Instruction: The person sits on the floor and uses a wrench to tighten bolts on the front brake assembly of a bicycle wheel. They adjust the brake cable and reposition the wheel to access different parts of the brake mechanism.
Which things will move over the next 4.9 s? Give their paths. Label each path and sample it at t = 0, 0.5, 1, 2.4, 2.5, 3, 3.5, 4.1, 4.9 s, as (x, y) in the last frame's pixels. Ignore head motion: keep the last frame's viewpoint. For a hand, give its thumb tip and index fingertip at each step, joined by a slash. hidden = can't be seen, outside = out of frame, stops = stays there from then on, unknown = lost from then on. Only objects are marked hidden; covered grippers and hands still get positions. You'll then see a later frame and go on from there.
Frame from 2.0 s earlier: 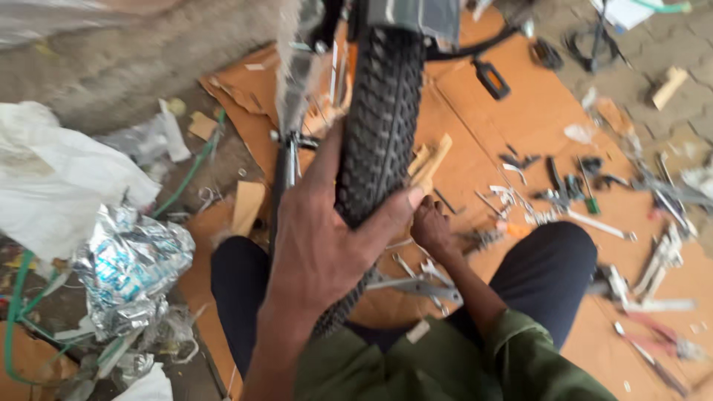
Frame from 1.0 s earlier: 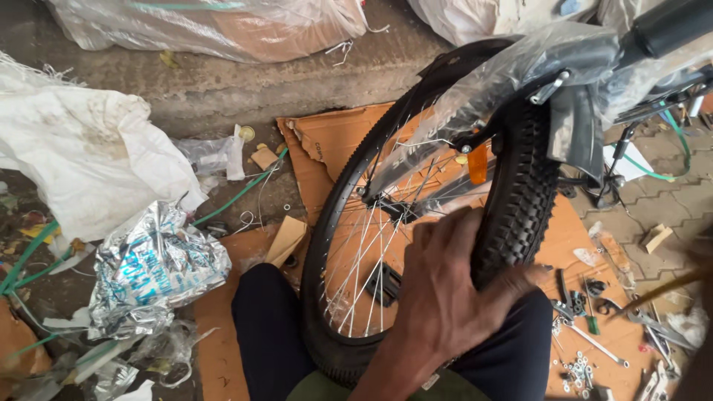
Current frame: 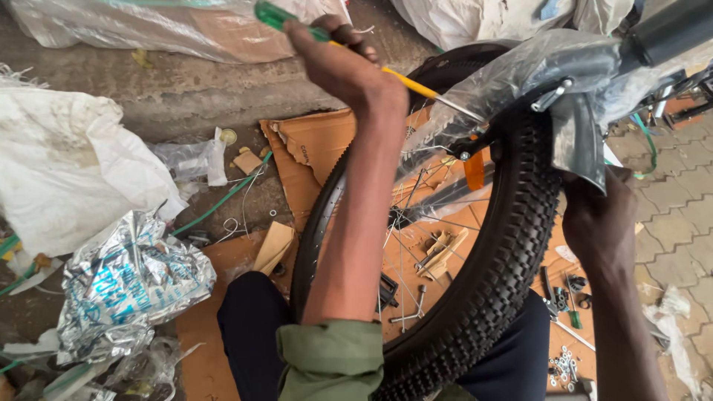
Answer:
bicycle front wheel with black knobby tire: (510, 251) (509, 255) (532, 250) (533, 251) (532, 249) (530, 253) (538, 243) (471, 255) (471, 255)
screwdriver with green handle and yellow shaft: (379, 69) (386, 70) (400, 93) (338, 115) (384, 139) (506, 125) outside (479, 299) (447, 323)
black brake arm with wire spring: (504, 120) (504, 120) (504, 120) (504, 120) (504, 120) (504, 120) (504, 120) (538, 111) (524, 128)
left hand: (291, 33)/(334, 28) (334, 46)/(360, 21) (310, 45)/(340, 75) (323, 26)/(332, 48) (408, 67)/(403, 70) (525, 134)/(499, 129) outside/(666, 207) (555, 121)/(591, 77) (508, 94)/(497, 80)
right hand: (574, 171)/(571, 164) (565, 184)/(566, 178) (510, 244)/(594, 203) (497, 265)/(583, 212) (497, 265)/(580, 215) (496, 266)/(577, 215) (483, 352)/(495, 277) (465, 293)/(453, 293) (644, 188)/(640, 182)

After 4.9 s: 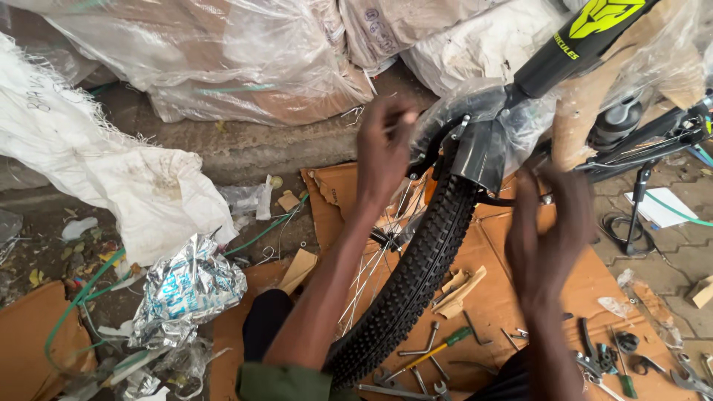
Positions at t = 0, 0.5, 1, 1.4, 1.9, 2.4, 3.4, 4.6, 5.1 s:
bicycle front wheel with black knobby tire: (429, 258) (442, 247) (445, 238) (443, 237) (441, 247) stops
black brake arm with wire spring: (435, 145) (413, 130) (416, 131) (412, 130) (410, 131) stops
left hand: (412, 121)/(407, 112) (375, 159)/(377, 156) (392, 164)/(397, 161) (392, 156)/(399, 164) (394, 150)/(393, 171) (393, 155)/(398, 165) (383, 149)/(392, 154) (393, 155)/(397, 163) (392, 153)/(393, 167)
right hand: (516, 183)/(518, 179) (423, 112)/(432, 109) (417, 120)/(433, 112) (416, 119)/(430, 112) (415, 119)/(430, 111) (419, 121)/(431, 115) (415, 116)/(423, 105) stops

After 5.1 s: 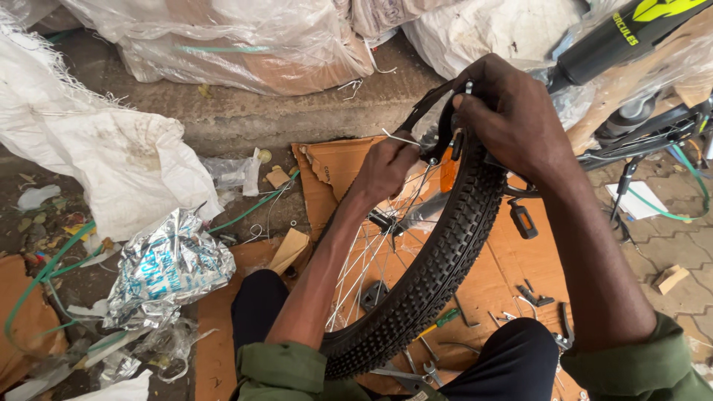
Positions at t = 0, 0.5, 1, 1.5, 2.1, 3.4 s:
bicycle front wheel with black knobby tire: (457, 245) (460, 243) (457, 243) (451, 245) (459, 244) (447, 232)
screwdriver with green handle and yellow shaft: (431, 327) (431, 327) (431, 327) (431, 327) (431, 327) (414, 326)
black brake arm with wire spring: (444, 126) (443, 125) (431, 119) (424, 122) (433, 114) (440, 120)
left hand: (416, 143)/(414, 157) (415, 127)/(408, 105) (445, 137)/(417, 120) (444, 129)/(430, 133) (447, 132)/(436, 124) (448, 306)/(405, 249)
right hand: (463, 99)/(469, 96) (454, 97)/(455, 90) (438, 99)/(433, 92) (428, 108)/(421, 95) (444, 121)/(446, 111) (447, 300)/(446, 294)

